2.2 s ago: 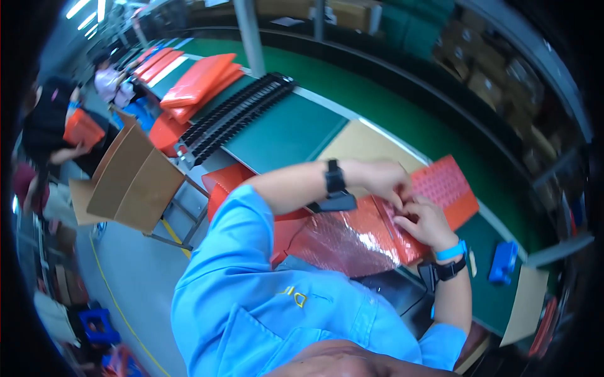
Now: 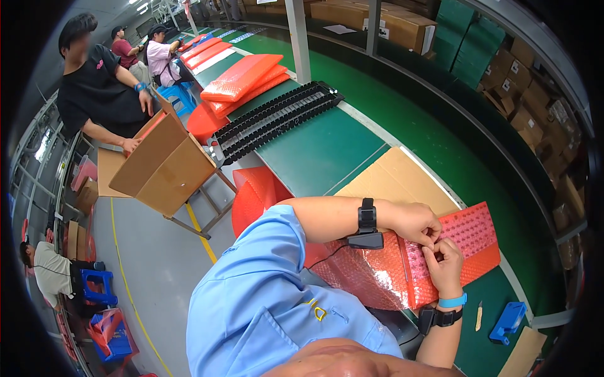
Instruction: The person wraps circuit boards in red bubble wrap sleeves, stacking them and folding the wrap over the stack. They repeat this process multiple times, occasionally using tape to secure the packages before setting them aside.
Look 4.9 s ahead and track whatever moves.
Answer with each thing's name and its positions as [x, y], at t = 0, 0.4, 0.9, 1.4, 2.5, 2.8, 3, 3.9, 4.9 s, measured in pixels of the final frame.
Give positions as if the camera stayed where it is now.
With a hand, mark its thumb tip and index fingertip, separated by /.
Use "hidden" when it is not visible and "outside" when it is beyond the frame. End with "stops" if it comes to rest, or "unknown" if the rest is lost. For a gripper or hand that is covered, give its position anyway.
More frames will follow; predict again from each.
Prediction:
left hand: [429, 249]/[428, 242] [446, 239]/[451, 230] [437, 273]/[454, 255] [441, 262]/[448, 243] [397, 253]/[451, 239] [392, 243]/[418, 279] [407, 229]/[432, 265] [430, 268]/[463, 263] [402, 292]/[431, 310]
right hand: [426, 248]/[434, 253] [432, 244]/[439, 233] [414, 248]/[441, 225] [408, 246]/[447, 217] [388, 253]/[410, 226] [398, 245]/[425, 221] [405, 240]/[426, 233] [420, 249]/[436, 245] [401, 268]/[407, 248]

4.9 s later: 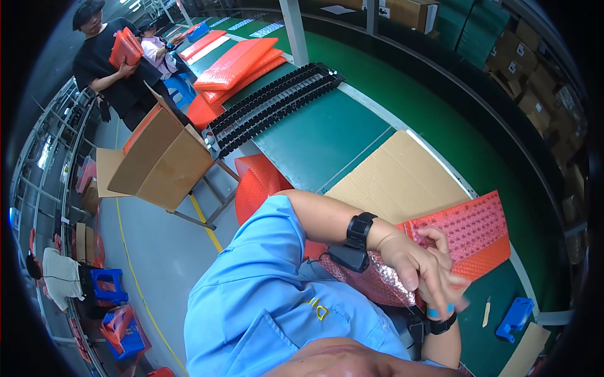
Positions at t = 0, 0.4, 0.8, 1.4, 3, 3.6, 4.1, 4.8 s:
red bubble-wrapped stack of circuit boards: [457, 240] [457, 240] [457, 240] [457, 240] [453, 240] [443, 285] [439, 287] [438, 281]
long red bubble wrap sheet: [373, 280] [373, 280] [373, 280] [373, 280] [373, 280] [362, 281] [359, 280] [365, 281]
left hand: [408, 296]/[438, 310] [442, 242]/[454, 269] [435, 272]/[437, 290] [440, 273]/[435, 289] [418, 232]/[434, 207] [373, 275]/[377, 262] [373, 279]/[375, 264] [378, 274]/[378, 261]
right hand: [408, 262]/[415, 240] [435, 252]/[435, 240] [421, 257]/[423, 244] [417, 259]/[424, 238] [502, 190]/[504, 199] [492, 310]/[514, 298] [455, 315]/[460, 321] [465, 308]/[486, 304]

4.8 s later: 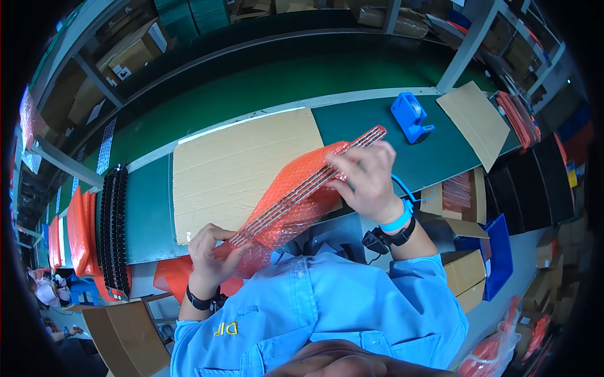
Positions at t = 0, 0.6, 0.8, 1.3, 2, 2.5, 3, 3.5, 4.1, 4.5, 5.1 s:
red bubble-wrapped stack of circuit boards: [302, 188] [279, 157] [283, 167] [294, 171] [294, 171] [294, 171] [294, 171] [294, 171] [294, 171] [299, 160] [317, 57]
white circuit board: [107, 143] [107, 143] [107, 143] [107, 143] [126, 121] [124, 109] [231, 101] [251, 162] [255, 164] [255, 153] [289, 42]
long red bubble wrap sheet: [255, 254] [248, 241] [249, 244] [245, 235] [245, 235] [245, 235] [245, 235] [245, 235] [245, 235] [244, 237] [239, 221]
left hand: [249, 243]/[231, 238] [231, 197]/[225, 201] [237, 205]/[219, 209] [127, 150]/[110, 154] [144, 139]/[129, 148] [136, 124]/[133, 126] [193, 148]/[203, 133] [232, 201]/[225, 185] [233, 208]/[224, 193] [233, 207]/[226, 194] [250, 253]/[253, 246]
right hand: [338, 176]/[340, 155] [296, 109]/[301, 96] [300, 120]/[298, 92] [311, 194]/[328, 163] [307, 197]/[320, 162] [309, 197]/[316, 164] [286, 80]/[271, 76] [290, 175]/[265, 163] [287, 112]/[301, 101] [283, 102]/[287, 98] [272, 19]/outside

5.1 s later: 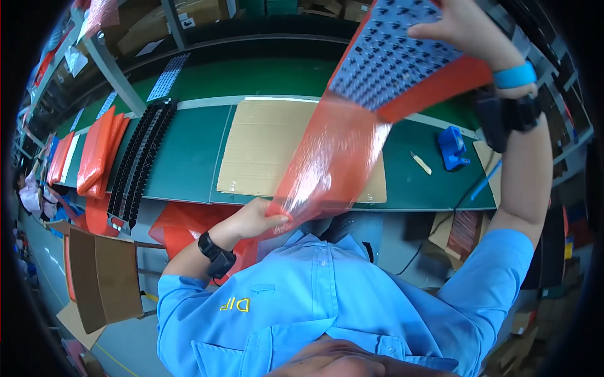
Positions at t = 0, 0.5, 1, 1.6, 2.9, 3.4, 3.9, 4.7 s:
red bubble-wrapped stack of circuit boards: [413, 71] [349, 136] [353, 113] stops
white circuit board: [168, 77] [168, 77] [168, 77] [168, 77] [168, 77] [168, 77] [168, 77] [256, 63]
small cream utility knife: [421, 163] [421, 163] [421, 163] [413, 157] [400, 172] [431, 165] stops
long red bubble wrap sheet: [316, 174] [301, 209] [300, 189] [295, 186] [298, 192] [307, 207] [188, 207] [198, 152]
left hand: [287, 220]/[291, 215] [284, 230]/[291, 225] [271, 217]/[273, 219] [257, 168]/[250, 161] [285, 176]/[273, 157] [293, 197]/[291, 188] [174, 200]/[176, 185] [274, 85]/[249, 79]
right hand: [409, 34]/[409, 4] [314, 166]/[322, 146] [316, 136]/[325, 119] [414, 162]/[416, 156] [403, 176]/[406, 174] [310, 161]/[302, 141] [306, 179]/[299, 154] [330, 182]/[331, 169]

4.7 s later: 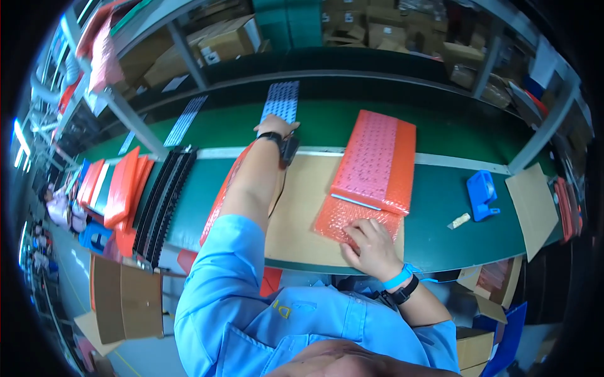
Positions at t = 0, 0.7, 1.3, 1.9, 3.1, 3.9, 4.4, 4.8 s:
red bubble-wrapped stack of circuit boards: [376, 162] [376, 162] [376, 162] [376, 162] [373, 207] stops
white circuit board: [280, 104] [230, 178] [223, 174] stops
white circuit board: [186, 120] [186, 120] [208, 111] [191, 136] [174, 176] stops
long red bubble wrap sheet: [225, 193] [211, 259] [193, 245] [178, 233] [231, 275] stops
left hand: [299, 129]/[274, 121] [216, 201]/[196, 191] [208, 130]/[194, 136] [174, 151]/[155, 143] [332, 288]/[333, 280] [337, 264]/[345, 250] [335, 263]/[342, 251] [341, 265]/[348, 250]
right hand: [347, 245]/[349, 231] [352, 245]/[352, 231] [352, 252]/[354, 236] [352, 251]/[352, 236] [369, 247]/[372, 243] [495, 196]/[490, 206] [492, 220]/[489, 227] [392, 252]/[419, 248]

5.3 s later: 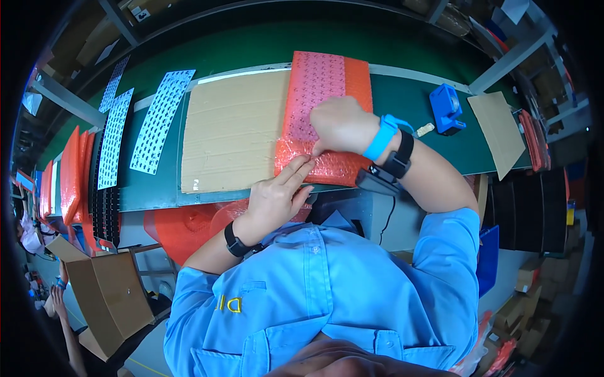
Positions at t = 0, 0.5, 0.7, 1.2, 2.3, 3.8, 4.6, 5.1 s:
red bubble-wrapped stack of circuit boards: [327, 113] [326, 118] [318, 140] [237, 153] [235, 169] hidden hidden hidden
white circuit board: [113, 85] [113, 85] [113, 85] [113, 85] [113, 85] [113, 85] [224, 16] [402, 78]
long red bubble wrap sheet: [193, 231] [193, 231] [193, 231] [181, 241] [181, 241] [172, 154] [150, 195] [257, 159]
left hand: [308, 187]/[312, 162] [303, 228]/[307, 222] [304, 205]/[318, 202] [203, 218]/[183, 187] [218, 223]/[210, 203] [130, 26]/[148, 22] [218, 31]/[198, 37] [372, 78]/[369, 97]
right hand: [314, 151]/[326, 133] [320, 62]/[336, 58] [313, 75]/[335, 74] [288, 107]/[285, 84] [277, 130]/[264, 108] [336, 157]/[337, 142] [326, 162]/[330, 147] [397, 106]/[379, 80]

